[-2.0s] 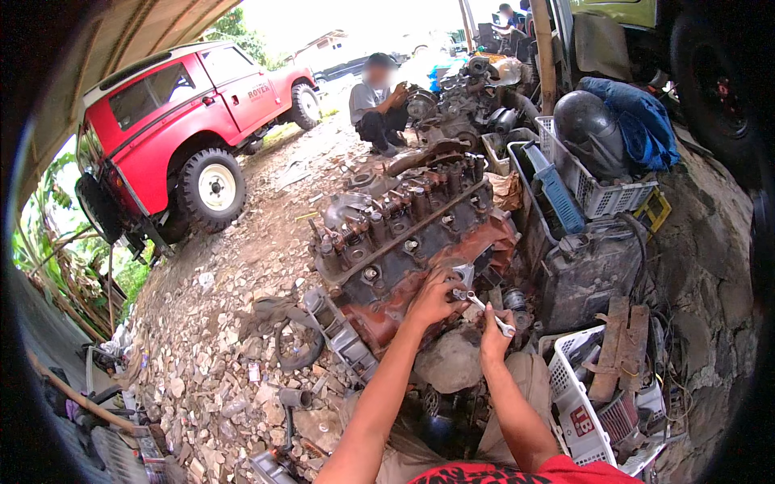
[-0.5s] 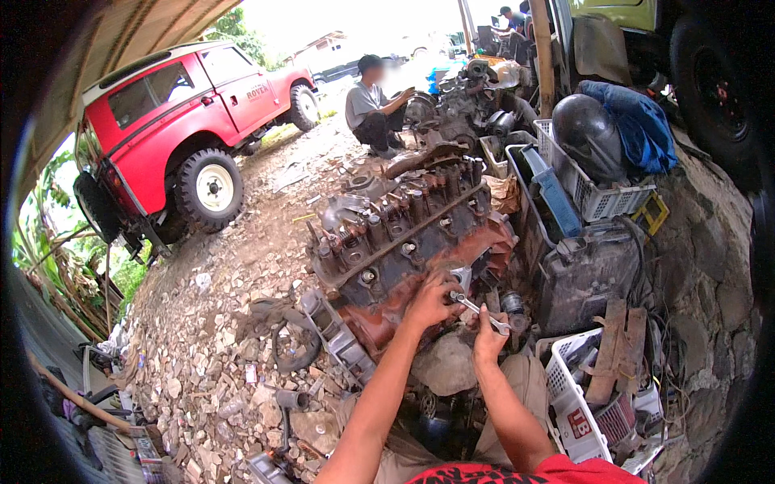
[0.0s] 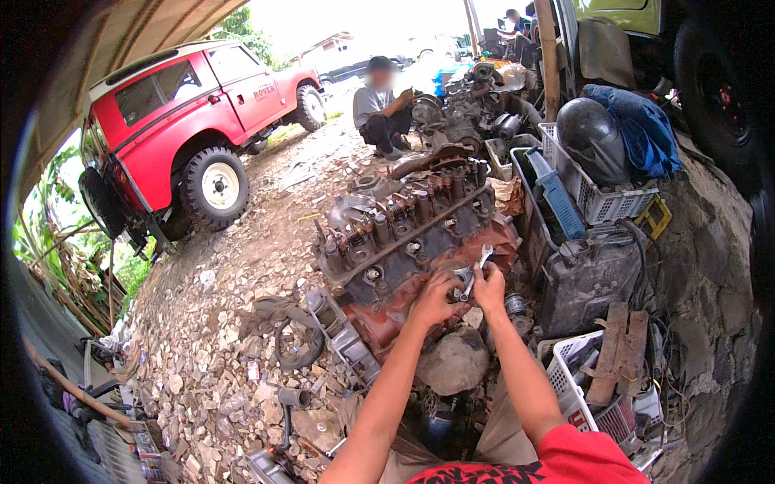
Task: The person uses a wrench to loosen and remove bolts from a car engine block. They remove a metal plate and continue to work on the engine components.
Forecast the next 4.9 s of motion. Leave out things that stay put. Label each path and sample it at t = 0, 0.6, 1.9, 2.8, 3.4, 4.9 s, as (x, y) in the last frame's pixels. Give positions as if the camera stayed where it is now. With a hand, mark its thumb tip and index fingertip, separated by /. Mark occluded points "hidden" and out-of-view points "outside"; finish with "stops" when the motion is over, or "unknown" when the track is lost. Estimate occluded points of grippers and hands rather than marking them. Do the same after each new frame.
silver combination wrench: (476, 272) (490, 300) (480, 268) (500, 299) (479, 314) (486, 271)
right hand: (476, 265)/(481, 268) (494, 297)/(496, 307) (480, 258)/(483, 261) (507, 296)/(506, 306) (483, 314)/(486, 324) (500, 252)/(495, 258)

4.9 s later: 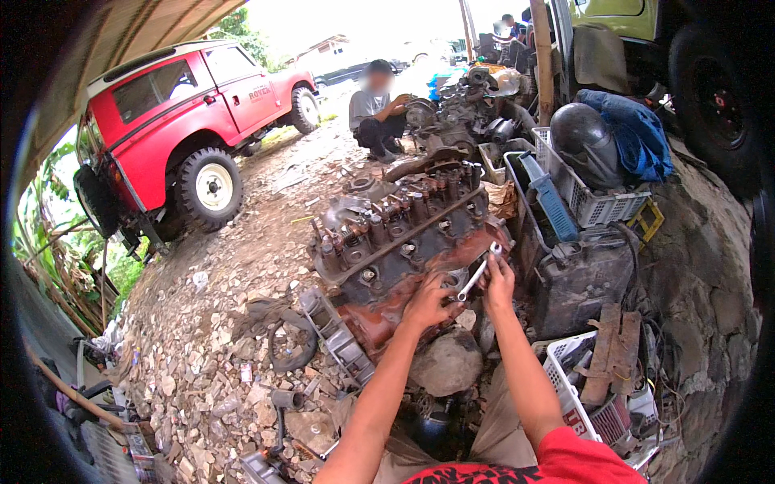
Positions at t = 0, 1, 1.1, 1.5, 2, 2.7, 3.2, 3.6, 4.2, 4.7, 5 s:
silver combination wrench: (478, 273) (499, 331) stops
right hand: (492, 255)/(487, 260) (514, 327)/(509, 331) stops

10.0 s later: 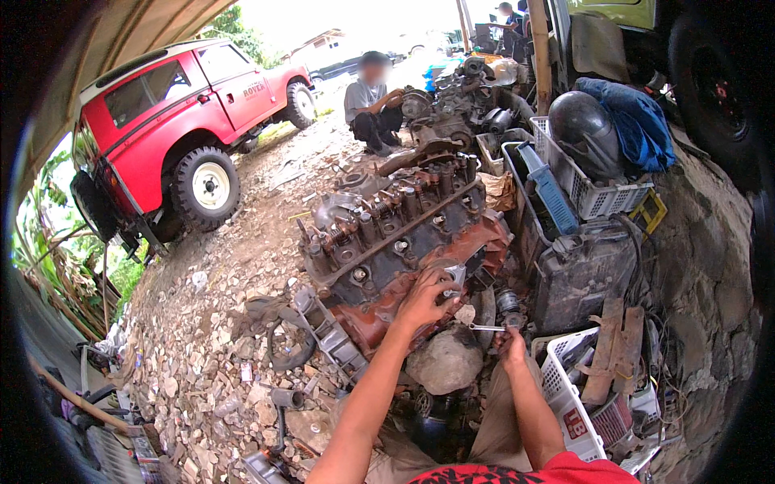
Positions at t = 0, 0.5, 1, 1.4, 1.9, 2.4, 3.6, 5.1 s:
silver combination wrench: (493, 328) (492, 328) (491, 328) (492, 329) (491, 328) (491, 328) (503, 309) hidden
left hand: (457, 301)/(456, 289) (455, 301)/(456, 290) (455, 299)/(456, 289) (455, 299)/(454, 290) (456, 300)/(453, 286) (456, 299)/(453, 287) (456, 305)/(455, 288) (449, 301)/(453, 270)
right hand: (508, 325)/(504, 327) (508, 325)/(502, 329) (507, 326)/(502, 330) (507, 326)/(503, 330) (507, 326)/(502, 330) (507, 326)/(502, 329) (526, 295)/(515, 303) (455, 297)/(464, 288)

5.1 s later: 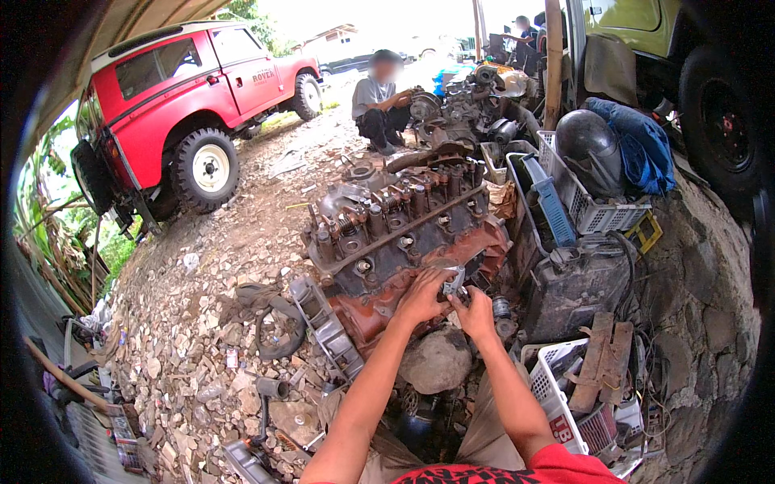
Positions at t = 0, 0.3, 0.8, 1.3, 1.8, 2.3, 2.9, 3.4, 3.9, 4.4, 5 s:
silver combination wrench: hidden hidden (470, 295) (484, 326) (410, 390) (361, 435) (370, 387) (501, 276) (483, 273) (489, 275) (490, 275)
left hand: (447, 301)/(454, 272) (447, 301)/(453, 271) (452, 302)/(453, 275) (449, 301)/(448, 286) (355, 378)/(350, 369) (314, 402)/(301, 393) (329, 390)/(323, 379) (336, 401)/(331, 389) (380, 386)/(379, 369) (465, 287)/(463, 261) (474, 278)/(472, 252)
right hand: (453, 298)/(463, 290) (454, 297)/(462, 289) (463, 293)/(465, 284) (473, 297)/(469, 290) (387, 387)/(390, 382) (340, 425)/(344, 417) (359, 389)/(363, 399) (520, 273)/(512, 273) (502, 274)/(495, 273) stops

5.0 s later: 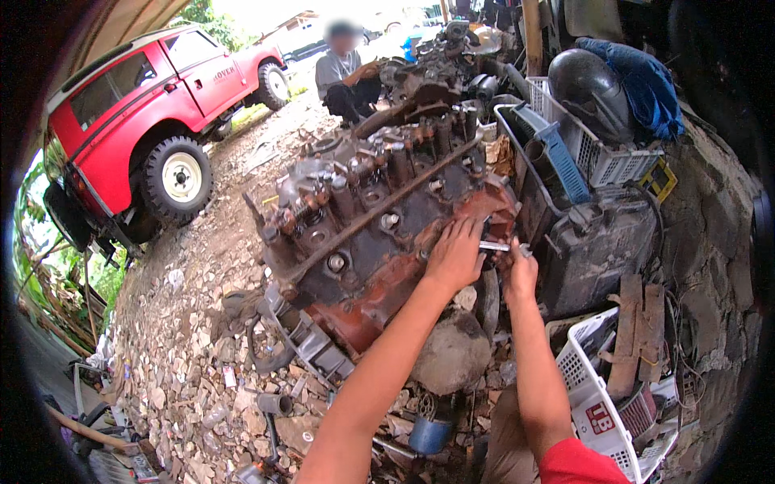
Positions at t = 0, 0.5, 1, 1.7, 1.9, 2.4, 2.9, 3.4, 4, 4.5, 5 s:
silver combination wrench: (501, 247) (502, 251) (488, 242) (528, 222) (518, 243) (501, 257) (495, 262) (495, 255) (461, 206) (521, 274) (517, 271)
left hand: (483, 254)/(478, 222) (484, 251)/(473, 232) (475, 248)/(470, 233) (471, 246)/(462, 232) (466, 248)/(459, 237) (463, 240)/(459, 238) (469, 236)/(460, 234) (465, 240)/(459, 235) stops
right hand: (517, 239)/(508, 240) (541, 254)/(535, 253) (542, 226)/(538, 231) (529, 215)/(522, 218) (520, 236)/(513, 244) (500, 251)/(497, 255) (488, 254)/(490, 263) (490, 249)/(492, 256) (465, 204)/(472, 202) (519, 264)/(516, 274) (516, 265)/(514, 277)

